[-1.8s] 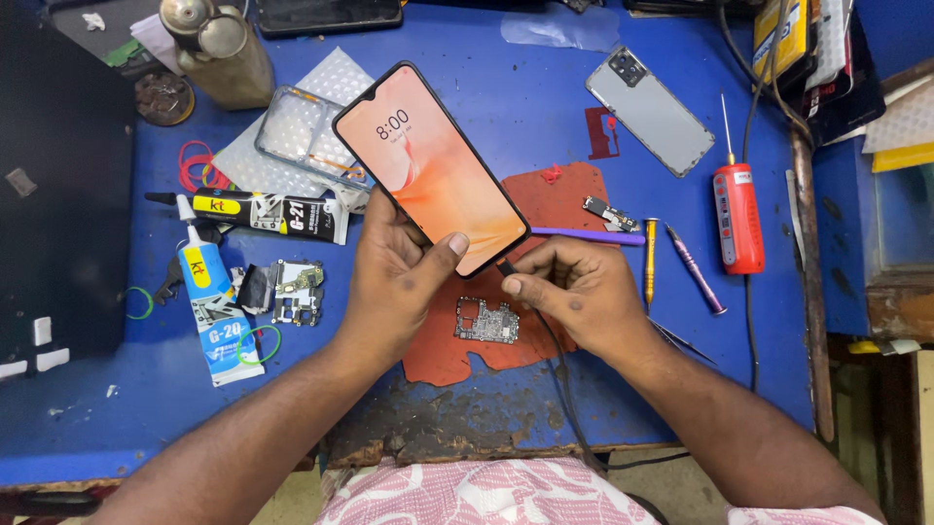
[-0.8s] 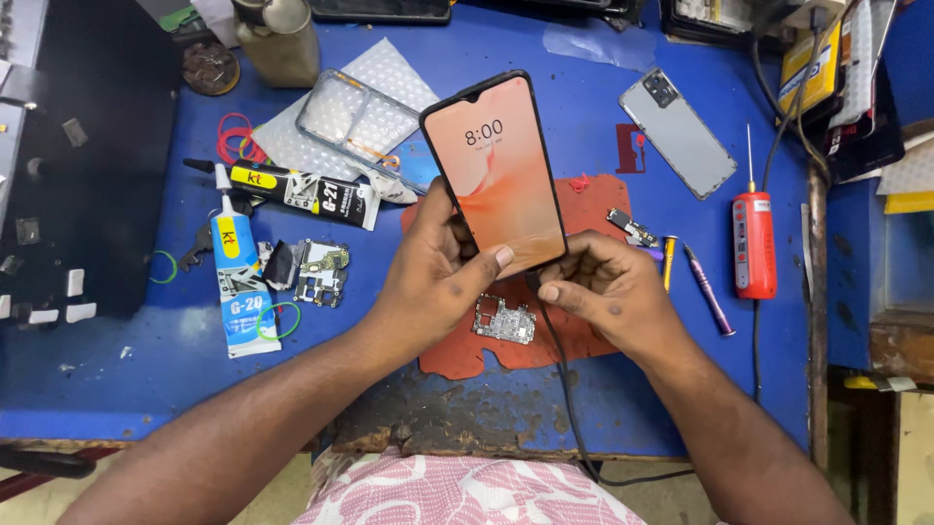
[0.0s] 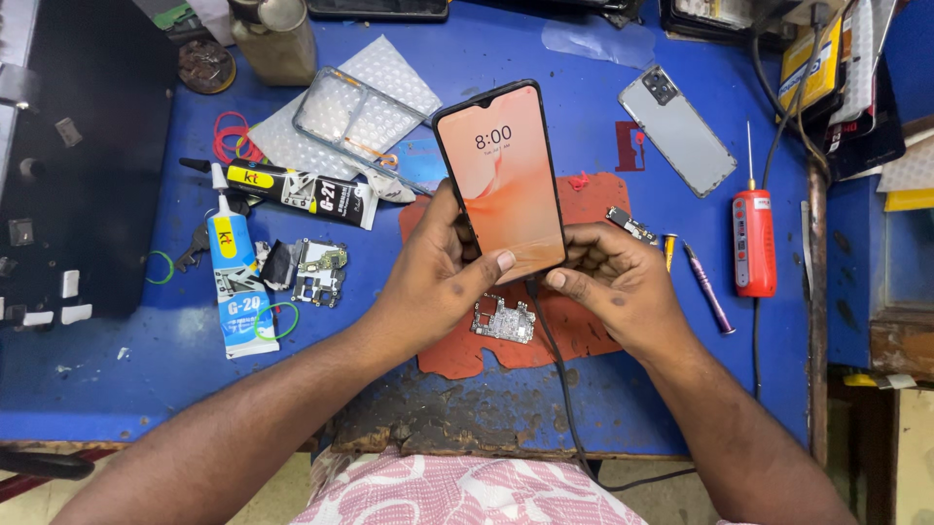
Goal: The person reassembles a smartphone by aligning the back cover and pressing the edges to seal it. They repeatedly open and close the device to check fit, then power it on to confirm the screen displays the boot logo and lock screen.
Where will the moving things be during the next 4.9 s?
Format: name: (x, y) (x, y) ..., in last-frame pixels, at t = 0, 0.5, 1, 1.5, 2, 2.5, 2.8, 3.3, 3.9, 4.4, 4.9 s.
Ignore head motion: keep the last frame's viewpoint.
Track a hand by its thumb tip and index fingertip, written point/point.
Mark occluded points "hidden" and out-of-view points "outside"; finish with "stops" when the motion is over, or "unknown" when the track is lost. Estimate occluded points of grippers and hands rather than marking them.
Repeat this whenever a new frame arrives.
smartphone with open back: (501, 181) (502, 184) (504, 185) (500, 214) (516, 260) (507, 264) (507, 258) (520, 272) (525, 252) stops
black charging cable: (565, 386) (565, 388) (570, 391) (576, 393) (610, 413) (607, 410) (606, 405) (624, 412) (610, 417) stops
left hand: (505, 259)/(498, 180) (509, 260)/(498, 174) (504, 250)/(498, 180) (462, 206)/(443, 143) (468, 264)/(465, 217) (479, 268)/(460, 233) (462, 264)/(458, 233) (484, 273)/(475, 244) (482, 256)/(469, 241) (488, 261)/(467, 240) (489, 260)/(466, 243)
right hand: (554, 278)/(550, 242) (557, 275)/(552, 241) (565, 277)/(561, 247) (568, 278)/(569, 248) (618, 270)/(616, 289) (608, 276)/(601, 280) (605, 271)/(601, 266) (583, 278)/(603, 249) (571, 289)/(578, 269) (564, 289)/(575, 271) (563, 287)/(573, 272)

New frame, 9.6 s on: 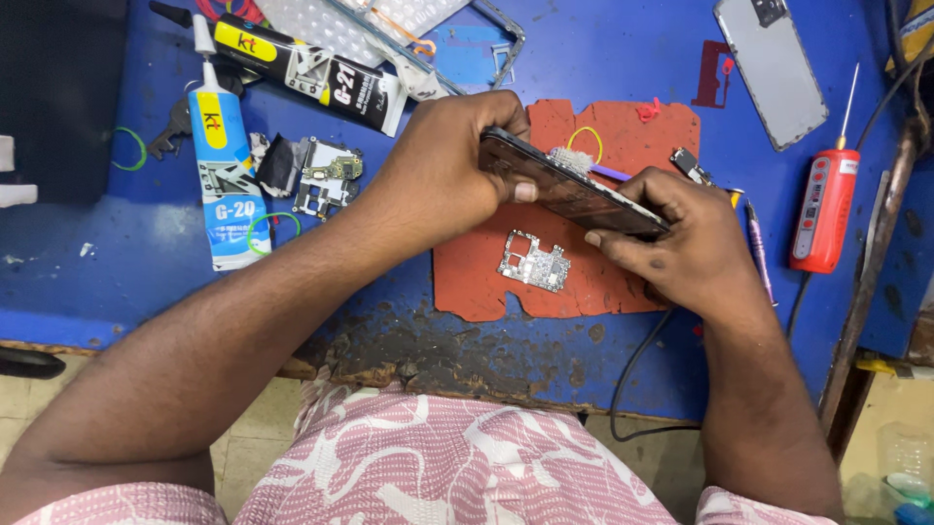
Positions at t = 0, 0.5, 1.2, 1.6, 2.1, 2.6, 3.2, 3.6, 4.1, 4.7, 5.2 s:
smartphone with open back: (572, 182) (570, 184) (568, 189) (571, 185) (574, 183) (573, 183) (573, 181) (574, 183) (575, 180) (591, 191) (603, 192)
black charging cable: (619, 382) (631, 380) (636, 384) (629, 378) (623, 381) (624, 381) (624, 380) (624, 382) (625, 384) (645, 374) (656, 362)
left hand: (537, 192)/(512, 152) (530, 190)/(518, 162) (529, 195)/(519, 170) (528, 193)/(513, 165) (532, 191)/(510, 158) (534, 188)/(511, 161) (534, 188)/(515, 156) (534, 189)/(514, 158) (537, 190)/(518, 152) (570, 243)/(554, 129) (563, 263)/(575, 155)
right hand: (596, 239)/(619, 217) (598, 241)/(618, 218) (596, 244)/(614, 224) (593, 241)/(610, 220) (593, 239)/(610, 218) (594, 238)/(610, 216) (594, 237)/(610, 218) (593, 237)/(611, 219) (598, 235)/(617, 215) (676, 189)/(695, 197) (703, 190)/(712, 197)

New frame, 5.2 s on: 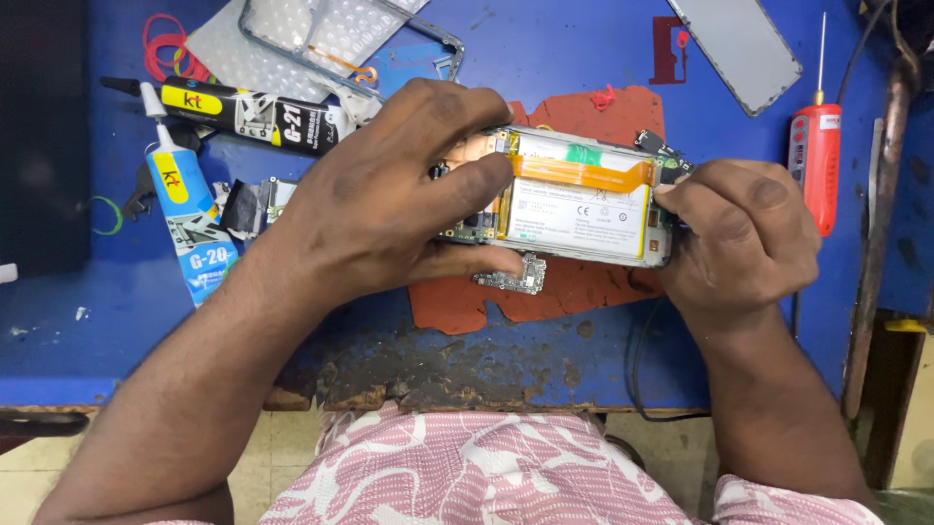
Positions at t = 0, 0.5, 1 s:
left hand: (515, 278)/(505, 167) (516, 279)/(497, 176) (532, 266)/(499, 183)
right hand: (666, 175)/(673, 184) (665, 170)/(685, 179) (636, 185)/(660, 187)

